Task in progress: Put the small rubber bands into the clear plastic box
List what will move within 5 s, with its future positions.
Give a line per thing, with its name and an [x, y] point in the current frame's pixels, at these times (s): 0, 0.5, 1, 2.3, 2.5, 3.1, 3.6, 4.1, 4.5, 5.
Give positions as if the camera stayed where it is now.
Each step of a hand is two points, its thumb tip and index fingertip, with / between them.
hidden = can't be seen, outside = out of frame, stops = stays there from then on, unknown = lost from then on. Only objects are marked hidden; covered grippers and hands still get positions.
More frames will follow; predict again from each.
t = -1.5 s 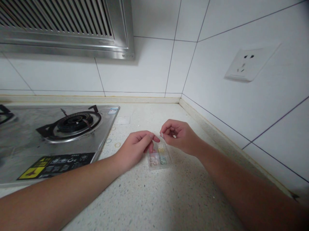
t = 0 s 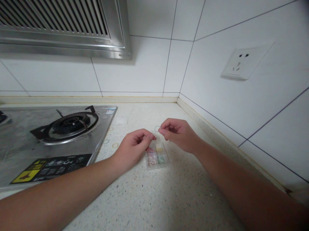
small green rubber band: [157, 129] [162, 138] [162, 157] hidden hidden hidden hidden hidden hidden hidden
small pale pink rubber band: [111, 128] [111, 128] [111, 128] [111, 128] [111, 128] hidden hidden hidden [122, 130] [155, 140]
left hand: [154, 136]/[155, 141] [152, 137]/[154, 142] [154, 136]/[154, 143] [153, 139]/[154, 145] [155, 144]/[155, 149] [121, 126]/[122, 125] [111, 129]/[110, 129] [113, 129]/[110, 130] [133, 130]/[130, 134] [153, 136]/[150, 143]
right hand: [159, 131]/[161, 133] [164, 141]/[166, 141] [166, 159]/[167, 160] [165, 137]/[165, 139] [166, 136]/[165, 138] [166, 137]/[165, 138] [166, 136]/[166, 139] [166, 136]/[165, 138] [165, 138]/[164, 139] [155, 140]/[154, 142]

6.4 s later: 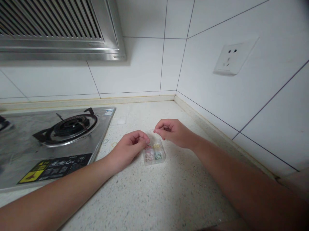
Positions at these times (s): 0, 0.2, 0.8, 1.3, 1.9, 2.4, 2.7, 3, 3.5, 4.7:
small pale pink rubber band: [153, 132] [153, 130] [155, 128] [155, 129] [156, 127] [156, 127] [156, 126] [157, 126] [154, 131] [152, 134]
right hand: [155, 132]/[155, 134] [156, 130]/[156, 132] [158, 128]/[158, 130] [158, 128]/[158, 130] [158, 127]/[159, 129] [158, 127]/[159, 129] [158, 126]/[159, 129] [159, 126]/[159, 129] [157, 131]/[157, 134] [155, 135]/[156, 137]

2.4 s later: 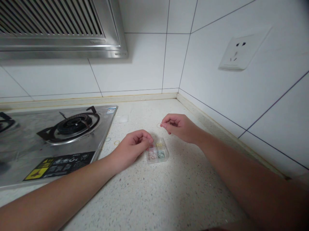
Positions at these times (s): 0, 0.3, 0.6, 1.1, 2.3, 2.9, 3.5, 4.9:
small pale pink rubber band: [159, 125] [159, 125] [160, 125] [158, 130] [156, 133] [154, 136] [153, 139] [155, 136]
right hand: [161, 126]/[162, 128] [161, 125]/[162, 127] [162, 124]/[162, 128] [160, 130]/[160, 132] [158, 133]/[159, 135] [157, 138]/[157, 139] [157, 142]/[156, 142] [158, 137]/[159, 138]

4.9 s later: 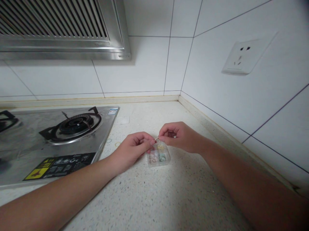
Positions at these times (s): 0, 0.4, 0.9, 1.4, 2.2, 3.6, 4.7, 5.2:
small pale pink rubber band: [157, 139] [161, 136] [157, 140] [153, 156] hidden hidden hidden hidden
small purple rubber band: [109, 141] [109, 141] [109, 141] [109, 141] hidden hidden [153, 138] [151, 140]
left hand: [157, 141]/[155, 145] [157, 141]/[154, 148] [153, 138]/[153, 144] [151, 137]/[152, 142] [147, 140]/[147, 144] [107, 139]/[106, 141] [150, 141]/[151, 143] [152, 140]/[152, 143]
right hand: [159, 139]/[160, 140] [161, 136]/[161, 139] [159, 139]/[161, 140] [158, 156]/[156, 156] [166, 133]/[164, 134] [166, 136]/[165, 137] [156, 139]/[153, 137] [154, 142]/[155, 143]

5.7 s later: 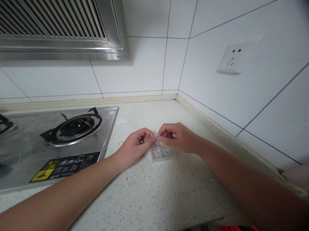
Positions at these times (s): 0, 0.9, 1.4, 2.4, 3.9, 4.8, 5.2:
small purple rubber band: [156, 137] [158, 137] [160, 137] [159, 139] [168, 130] [167, 131] [164, 130]
right hand: [159, 140]/[161, 141] [160, 140]/[162, 141] [163, 139]/[164, 140] [162, 141]/[165, 140] [167, 131]/[167, 131] stops

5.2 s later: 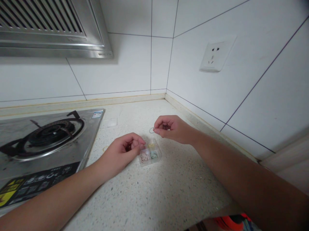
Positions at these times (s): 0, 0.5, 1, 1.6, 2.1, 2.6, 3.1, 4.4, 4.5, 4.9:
small purple rubber band: [152, 130] [151, 129] [147, 139] [146, 141] [145, 143] [145, 141] [149, 134] [151, 129] stops
left hand: [144, 145]/[145, 146] [144, 146]/[145, 147] [145, 142]/[144, 156] [143, 137]/[142, 155] [145, 140]/[142, 155] [145, 140]/[143, 154] [142, 138]/[147, 147] [143, 140]/[147, 150] stops
right hand: [154, 132]/[156, 132] [154, 131]/[156, 131] [151, 142]/[152, 141] [151, 144]/[151, 143] [151, 146]/[149, 140] [149, 146]/[146, 139] [151, 138]/[151, 134] [154, 132]/[150, 128] [154, 132]/[150, 129] [153, 133]/[153, 130]

